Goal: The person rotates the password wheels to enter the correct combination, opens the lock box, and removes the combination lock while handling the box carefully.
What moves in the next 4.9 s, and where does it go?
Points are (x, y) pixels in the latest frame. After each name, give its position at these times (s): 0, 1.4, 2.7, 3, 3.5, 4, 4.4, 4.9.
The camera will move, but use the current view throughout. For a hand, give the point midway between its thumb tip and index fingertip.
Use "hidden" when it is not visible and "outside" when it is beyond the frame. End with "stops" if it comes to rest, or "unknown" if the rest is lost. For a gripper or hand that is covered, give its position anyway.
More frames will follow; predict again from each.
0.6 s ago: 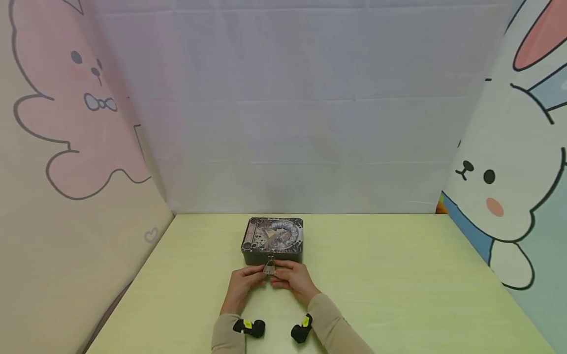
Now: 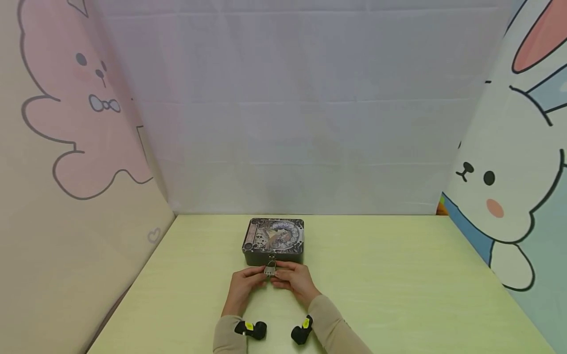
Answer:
silver combination padlock: (270, 269) (270, 270) (271, 270) (272, 271) (277, 273) (284, 277) (291, 278) (301, 284)
left hand: (265, 271) (264, 272) (264, 269) (266, 270) (269, 272) (277, 274) (284, 276) (294, 283)
right hand: (274, 268) (275, 269) (275, 270) (277, 270) (281, 271) (289, 273) (295, 275) (305, 280)

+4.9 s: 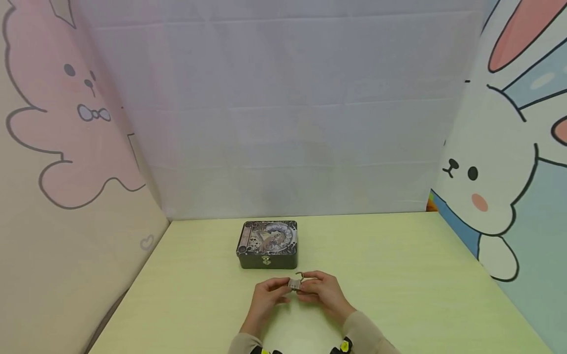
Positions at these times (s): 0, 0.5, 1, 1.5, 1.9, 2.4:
silver combination padlock: (295, 284) (304, 291) (311, 301) (317, 314) (321, 322) hidden
left hand: (289, 283) (298, 291) (305, 301) (311, 315) (316, 325) unknown
right hand: (299, 280) (308, 287) (314, 297) (320, 308) (323, 316) unknown

